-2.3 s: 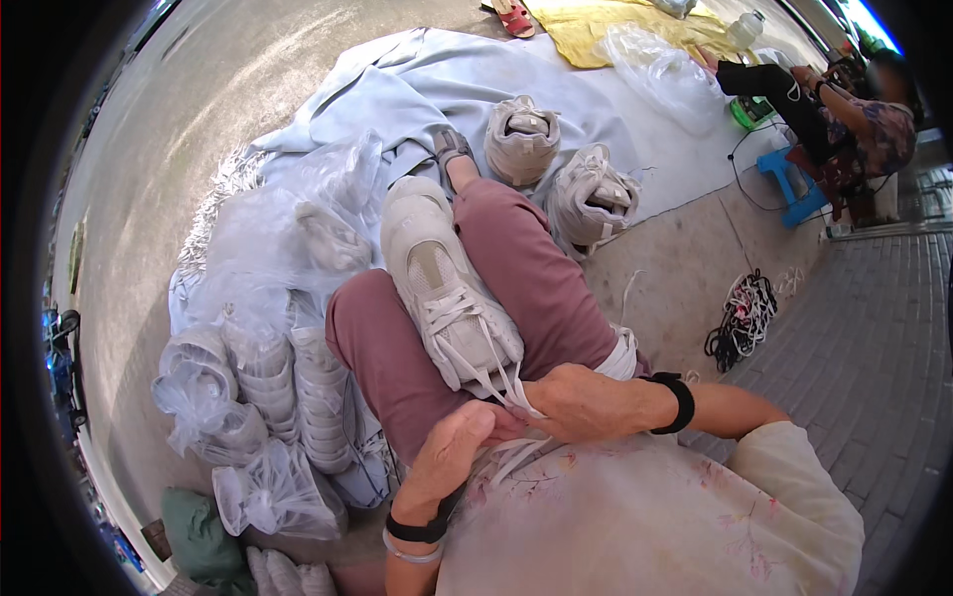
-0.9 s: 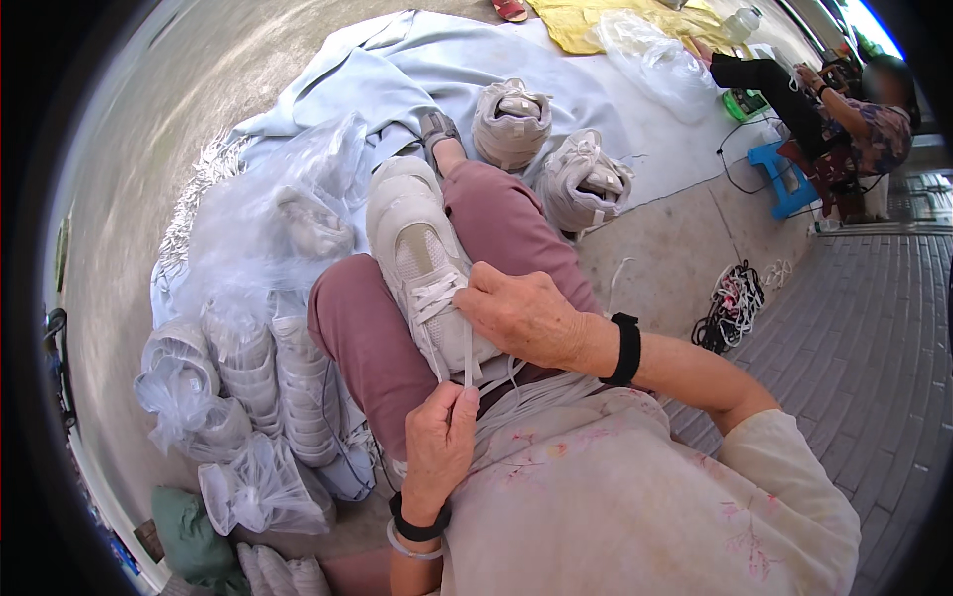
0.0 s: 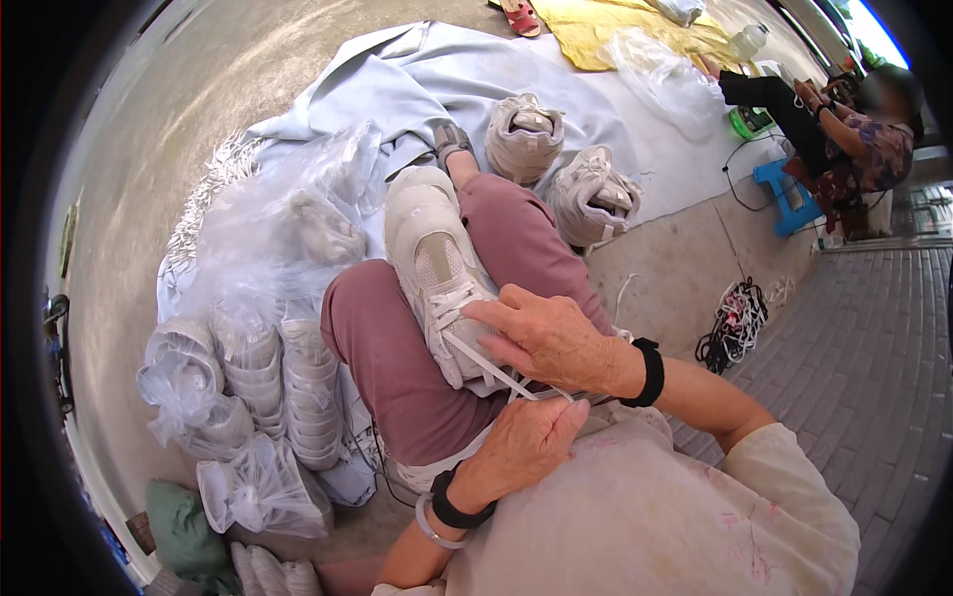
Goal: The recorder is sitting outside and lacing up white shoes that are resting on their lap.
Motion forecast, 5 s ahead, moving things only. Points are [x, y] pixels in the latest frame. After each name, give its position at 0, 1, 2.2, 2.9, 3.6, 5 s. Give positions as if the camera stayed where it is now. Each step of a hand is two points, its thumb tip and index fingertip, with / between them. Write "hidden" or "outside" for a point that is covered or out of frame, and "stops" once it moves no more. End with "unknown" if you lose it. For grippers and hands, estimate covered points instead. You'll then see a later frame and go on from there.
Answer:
left hand: [588, 407]/[554, 435] [588, 427]/[565, 460] [380, 449]/[415, 477] [245, 491]/[253, 491] [241, 474]/[240, 452] [419, 373]/[422, 368]
right hand: [492, 342]/[475, 314] [526, 359]/[510, 368] [537, 335]/[540, 357] [587, 265]/[582, 284] [551, 291]/[543, 277] [553, 332]/[543, 322]

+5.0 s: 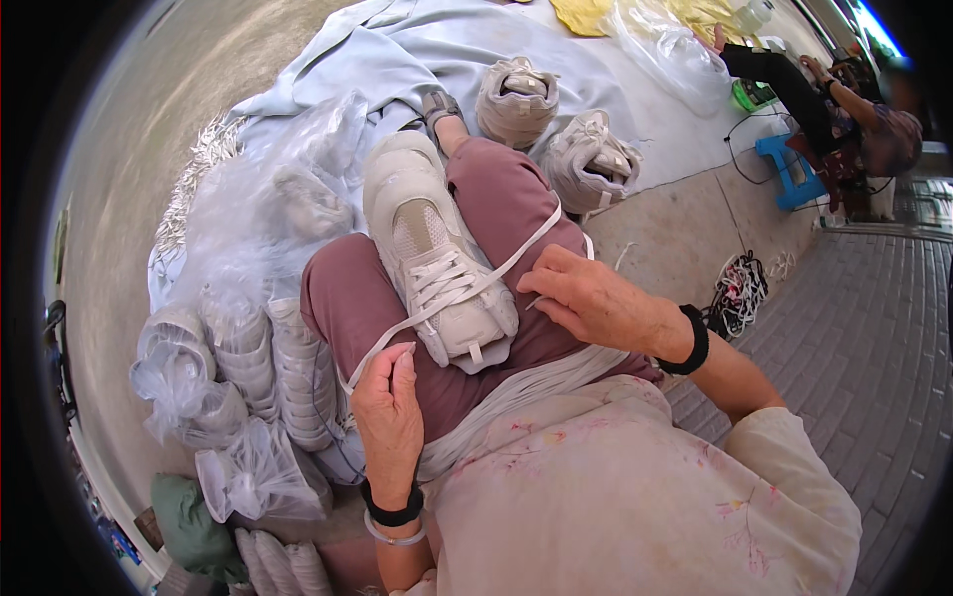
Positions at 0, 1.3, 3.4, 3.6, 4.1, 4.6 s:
left hand: [404, 356]/[408, 350] [403, 315]/[403, 324] [414, 338]/[405, 307] [418, 340]/[409, 308] [414, 338]/[404, 317] [430, 339]/[413, 323]
right hand: [545, 309]/[534, 299] [504, 294]/[496, 279] [485, 306]/[481, 292] [480, 313]/[473, 298] [455, 344]/[454, 328] [454, 349]/[449, 332]

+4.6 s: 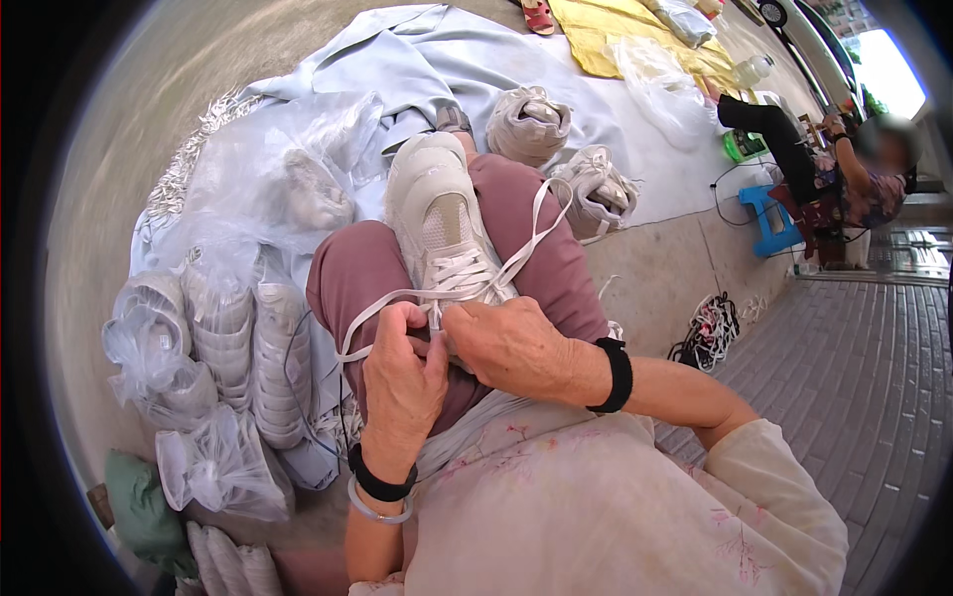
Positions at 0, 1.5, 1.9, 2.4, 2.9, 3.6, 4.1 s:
left hand: [438, 331]/[424, 312] [440, 329]/[437, 326] [444, 329]/[440, 322] [441, 326]/[439, 330] [439, 327]/[443, 326] [443, 325]/[439, 318] [454, 312]/[450, 302]
right hand: [460, 343]/[460, 325] [492, 319]/[489, 311] [494, 311]/[485, 296] [485, 318]/[480, 297] unknown

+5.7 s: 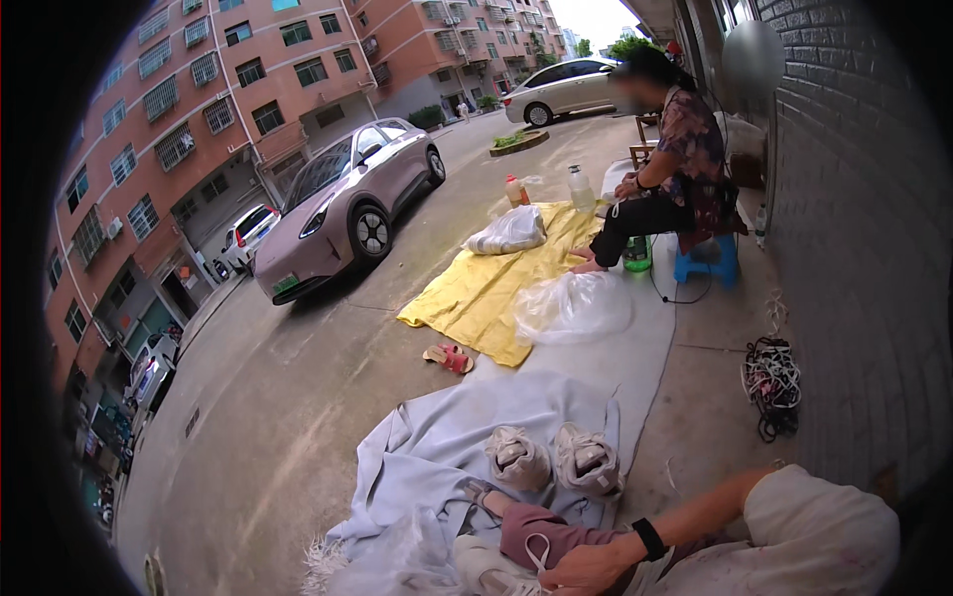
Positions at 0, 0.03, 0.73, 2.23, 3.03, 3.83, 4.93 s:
white sneaker: [488, 571] [488, 572] hidden [512, 587] stops
white shoelace: [535, 562] [534, 563] [537, 549] outside stops
left hand: outside outside [642, 589]/[647, 584] outside stops
right hand: outside/[564, 588] outside/[563, 587] outside outside/[555, 594] stops

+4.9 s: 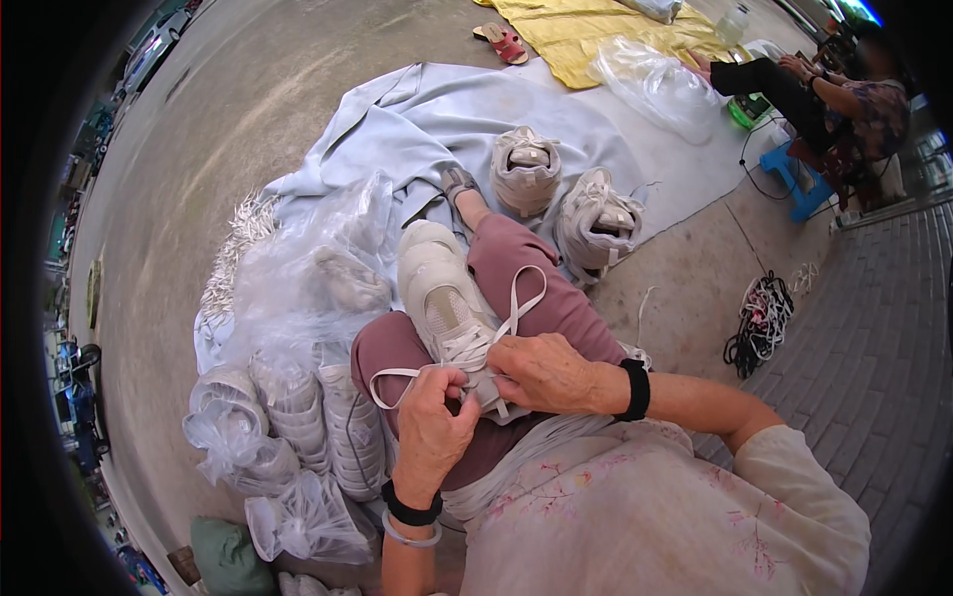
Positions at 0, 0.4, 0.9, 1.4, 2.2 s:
left hand: [468, 392]/[461, 384] [475, 384]/[466, 381] [481, 401]/[481, 391] [474, 376]/[464, 386] [475, 366]/[462, 386]
right hand: [500, 383]/[503, 367] [500, 381]/[504, 367] [529, 387]/[529, 373] [512, 384]/[512, 372] [512, 361]/[503, 352]

